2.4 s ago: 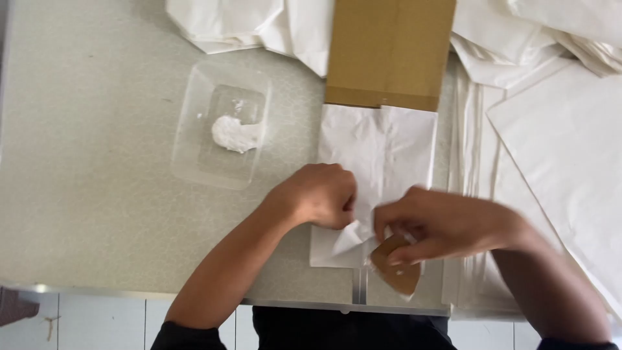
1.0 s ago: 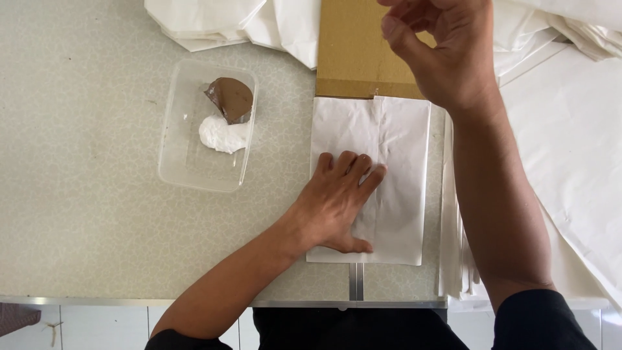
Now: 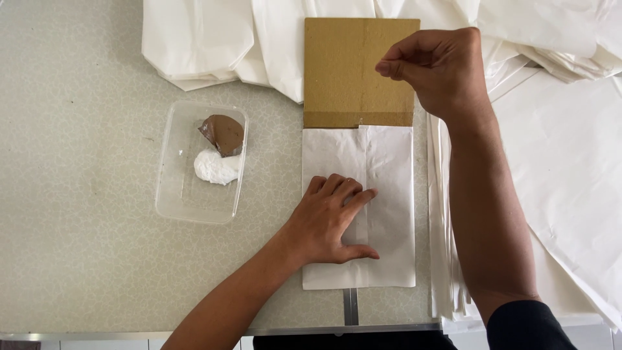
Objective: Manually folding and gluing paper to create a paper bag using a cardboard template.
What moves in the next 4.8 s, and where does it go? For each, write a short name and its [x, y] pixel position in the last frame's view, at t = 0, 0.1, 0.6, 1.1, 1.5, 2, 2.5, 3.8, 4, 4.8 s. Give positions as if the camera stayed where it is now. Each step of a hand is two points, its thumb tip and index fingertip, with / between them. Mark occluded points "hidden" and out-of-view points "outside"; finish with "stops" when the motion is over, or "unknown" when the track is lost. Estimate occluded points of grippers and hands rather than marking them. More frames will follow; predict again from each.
left hand: [379, 260]/[372, 194] [379, 259]/[374, 195] [379, 246]/[371, 189] [378, 239]/[369, 185] [382, 227]/[369, 179] [376, 246]/[374, 178] [376, 251]/[380, 174] [345, 166]/[336, 139] [358, 135]/[356, 102] [360, 136]/[355, 96]
right hand: [379, 68]/[386, 63] [383, 57]/[386, 48] [407, 25]/[422, 64] [377, 68]/[398, 69] [368, 83]/[433, 90] [368, 137]/[374, 118] [362, 133]/[364, 114] [412, 99]/[441, 95] [396, 99]/[415, 121] [357, 223]/[374, 165]

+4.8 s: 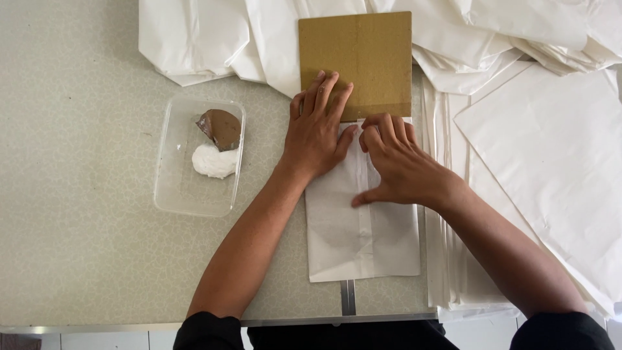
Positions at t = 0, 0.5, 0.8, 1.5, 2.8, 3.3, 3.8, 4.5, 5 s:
left hand: [355, 128]/[351, 88] [355, 126]/[351, 88] [348, 126]/[352, 90] [347, 129]/[353, 91] [347, 126]/[346, 86] [348, 124]/[347, 86] [350, 123]/[345, 81] [376, 120]/[373, 91] [354, 102]/[362, 97]
right hand: [352, 213]/[369, 156] [352, 204]/[374, 155] [361, 133]/[384, 105] [362, 250]/[364, 184] [368, 88]/[366, 92] [388, 87]/[394, 81] [383, 74]/[380, 67] [354, 101]/[342, 64] [348, 96]/[354, 44]

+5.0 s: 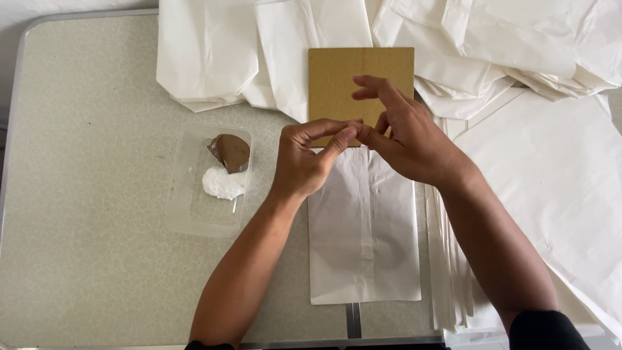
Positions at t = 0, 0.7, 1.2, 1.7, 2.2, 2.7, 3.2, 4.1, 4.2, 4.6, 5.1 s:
brown cardboard template: [358, 99] [358, 99] [361, 95] [364, 93] [355, 95] [362, 93] [377, 74] [389, 69] [392, 66] [411, 56] [282, 101]
white paper sleeve with glued seam: [364, 225] [364, 225] [363, 223] [362, 212] [367, 223] [368, 225] [392, 211] [405, 209] [409, 207] [431, 216] [410, 208]
left hand: [357, 132]/[364, 127] [349, 130]/[350, 128] [342, 135]/[317, 94] [327, 129]/[304, 102] [328, 137]/[298, 121] [333, 144]/[301, 117] [303, 105]/[280, 85] [327, 133]/[326, 101] [324, 126]/[323, 96] [318, 116]/[307, 81] [333, 136]/[336, 112]
right hand: [351, 126]/[356, 79] [378, 135]/[378, 110] [403, 104]/[419, 77] [466, 31]/[419, 47] [405, 113]/[423, 120] [384, 126]/[405, 109] [423, 96]/[426, 82] [436, 70]/[427, 77] [438, 70]/[426, 71] [484, 65]/[465, 56] [437, 55]/[423, 74]

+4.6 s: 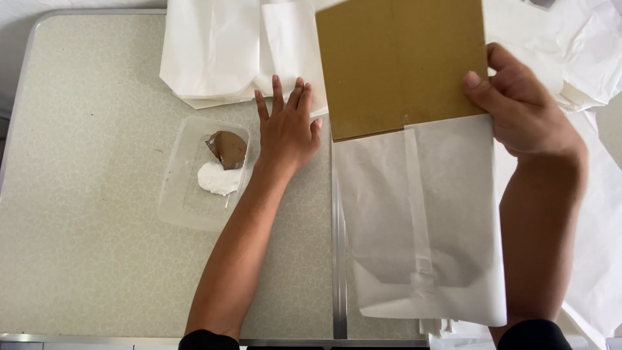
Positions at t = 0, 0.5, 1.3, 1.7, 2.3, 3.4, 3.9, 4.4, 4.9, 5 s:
brown cardboard template: [403, 63] [286, 94] [360, 313] [359, 297] [361, 291] stops
white paper sleeve with glued seam: [420, 220] [402, 207] [390, 175] [372, 168] [364, 173] stops
finished white paper bag: [294, 49] [301, 52] [319, 60] stops
left hand: [316, 119]/[306, 85] [329, 139]/[334, 116] [345, 182]/[349, 171] [331, 175]/[338, 171] [332, 127]/[321, 103] [357, 151]/[351, 157] [366, 166]/[347, 170] [380, 223]/[354, 198] [380, 213]/[358, 192] [381, 213]/[358, 192]
right hand: [472, 76]/[456, 67] [423, 60]/[411, 78] [301, 284]/[314, 259] [387, 83]/[391, 70] [380, 104]/[377, 104] [376, 113]/[378, 111] [360, 119]/[371, 122] [361, 117]/[371, 115] [355, 120]/[360, 114] [354, 121]/[360, 115]

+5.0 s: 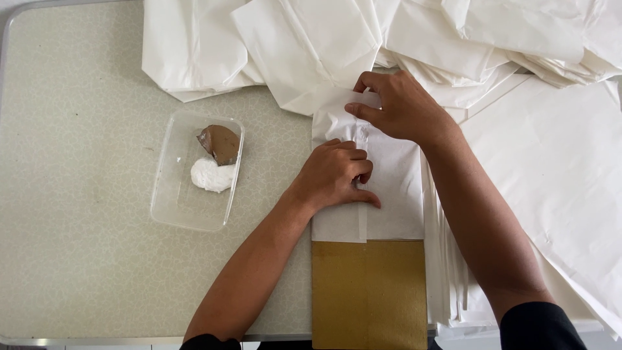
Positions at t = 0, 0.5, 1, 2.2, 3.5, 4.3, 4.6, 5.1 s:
left hand: [384, 203]/[359, 182] [359, 146]/[339, 138] [359, 135]/[336, 118] [388, 186]/[371, 189] [374, 163]/[365, 154] [374, 166]/[395, 160] [404, 173]/[417, 157] [354, 166]/[334, 148]
right hand: [352, 107]/[359, 99] [351, 110]/[357, 103] [370, 122]/[370, 83] [352, 113]/[358, 99] [352, 122]/[357, 102] [352, 79]/[362, 101] [353, 77]/[365, 104] [352, 79]/[364, 105]

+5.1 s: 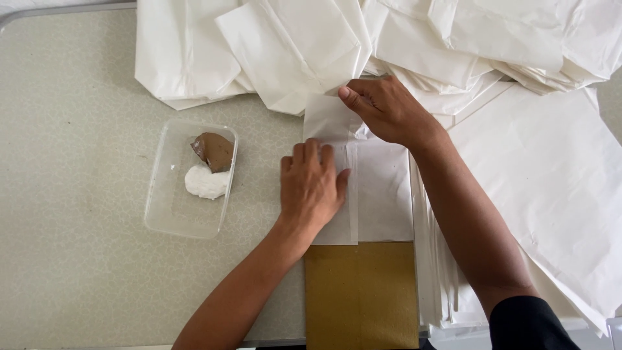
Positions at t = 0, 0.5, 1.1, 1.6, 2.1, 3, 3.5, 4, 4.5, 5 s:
left hand: [346, 172]/[326, 154] [368, 187]/[364, 171] [367, 175]/[361, 164] [353, 171]/[337, 147] [342, 164]/[326, 136] [343, 159]/[339, 136] [342, 158]/[348, 158] [349, 159]/[343, 158] [348, 162]/[344, 165] [347, 165]/[346, 166]
right hand: [343, 87]/[355, 112] [338, 89]/[347, 110] [335, 106]/[347, 123] [331, 138]/[344, 133] [336, 157]/[348, 140] [359, 149]/[357, 127] [357, 160]/[367, 145] [363, 157]/[368, 152] [365, 158]/[367, 156] [366, 152]/[366, 153]

